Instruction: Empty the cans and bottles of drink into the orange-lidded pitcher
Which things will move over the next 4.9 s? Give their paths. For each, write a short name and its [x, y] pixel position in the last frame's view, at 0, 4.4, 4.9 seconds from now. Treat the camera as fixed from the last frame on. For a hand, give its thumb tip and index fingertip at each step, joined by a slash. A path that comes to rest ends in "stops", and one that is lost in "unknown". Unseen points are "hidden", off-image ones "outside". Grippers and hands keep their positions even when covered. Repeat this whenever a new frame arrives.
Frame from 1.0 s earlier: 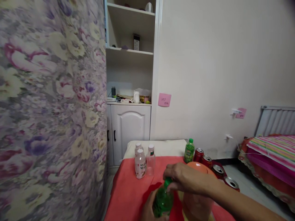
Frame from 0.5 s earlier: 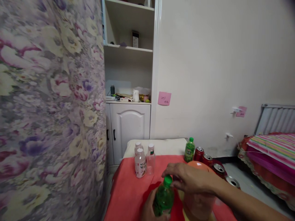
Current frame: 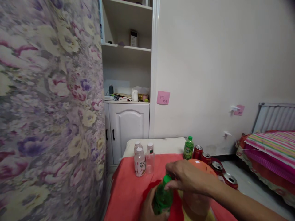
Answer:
green plastic bottle: [163, 196] [182, 147] [182, 147]
clear bottle with green neck label: [150, 159] [151, 161] [159, 175]
left hand: [168, 213]/[164, 186] [158, 197]/[155, 188] [156, 196]/[149, 178]
right hand: [166, 190]/[171, 180] [151, 156]/[149, 149] [163, 169]/[160, 160]

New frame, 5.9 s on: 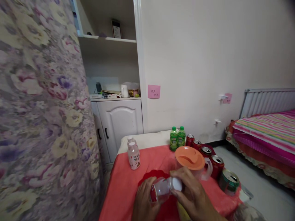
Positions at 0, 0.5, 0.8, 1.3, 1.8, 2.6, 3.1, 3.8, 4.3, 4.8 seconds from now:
clear bottle with green neck label: [162, 189] [161, 188] [156, 182] [154, 179] [153, 177] [151, 181] [152, 182] [156, 183] [155, 185] [154, 186]
white bottle cap: [177, 184] [189, 188] [205, 208] [214, 195] [211, 194] [212, 198] stops
orange-lidded pitcher: [190, 168] [190, 168] [190, 168] [190, 168] [190, 168] [189, 171] [183, 170] [187, 167] [186, 163] [185, 161]
left hand: [160, 196]/[156, 180] [157, 201]/[154, 178] [158, 191]/[151, 174] [159, 186]/[150, 173] [159, 185]/[150, 172] [156, 187]/[148, 173] [157, 190]/[150, 174] [159, 198]/[155, 178] [158, 202]/[154, 179] [157, 202]/[153, 178]
right hand: [175, 189]/[171, 178] [189, 196]/[184, 183] [203, 209]/[200, 202] [214, 197]/[216, 195] [214, 199]/[214, 197] [209, 163]/[204, 171] [202, 158]/[203, 168] [194, 142]/[201, 153] [185, 137]/[194, 147] [180, 135]/[191, 143]

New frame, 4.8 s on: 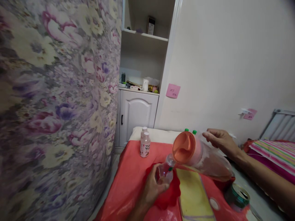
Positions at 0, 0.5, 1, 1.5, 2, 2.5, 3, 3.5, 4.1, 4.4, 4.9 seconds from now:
orange-lidded pitcher: [202, 157] [202, 155] [202, 154] [203, 153] [205, 152] stops
right hand: [203, 133]/[211, 143] [201, 132]/[212, 141] [200, 132]/[212, 139] [201, 131]/[213, 138] [202, 131]/[214, 138] [201, 130]/[212, 138] [202, 129]/[215, 137] [203, 129]/[215, 136] [202, 129]/[214, 136] stops

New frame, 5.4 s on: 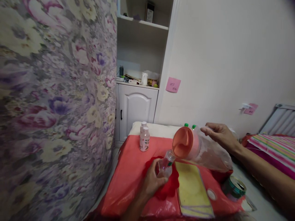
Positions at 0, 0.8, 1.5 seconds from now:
clear bottle with green neck label: [165, 166] [162, 162] [163, 161]
orange-lidded pitcher: [201, 150] [193, 161] [196, 164]
left hand: [166, 180]/[164, 162] [167, 174]/[161, 158] [169, 169]/[161, 157]
right hand: [201, 128]/[210, 137] [214, 151]/[214, 161] [216, 163]/[208, 162]

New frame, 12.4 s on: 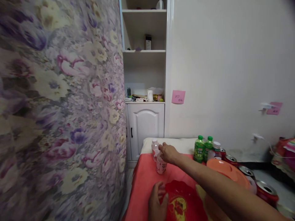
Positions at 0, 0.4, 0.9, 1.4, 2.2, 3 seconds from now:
bottle with white fruit-print label: [164, 175] [167, 184] [174, 188] [182, 197] [176, 192] [174, 192]
white bottle cap: [167, 159] [173, 166] [187, 173] [197, 180] outside outside
left hand: [165, 194]/[163, 184] [169, 192]/[158, 175] [178, 200]/[169, 180] [190, 213]/[180, 185] [191, 205]/[178, 184] [187, 200]/[176, 182]

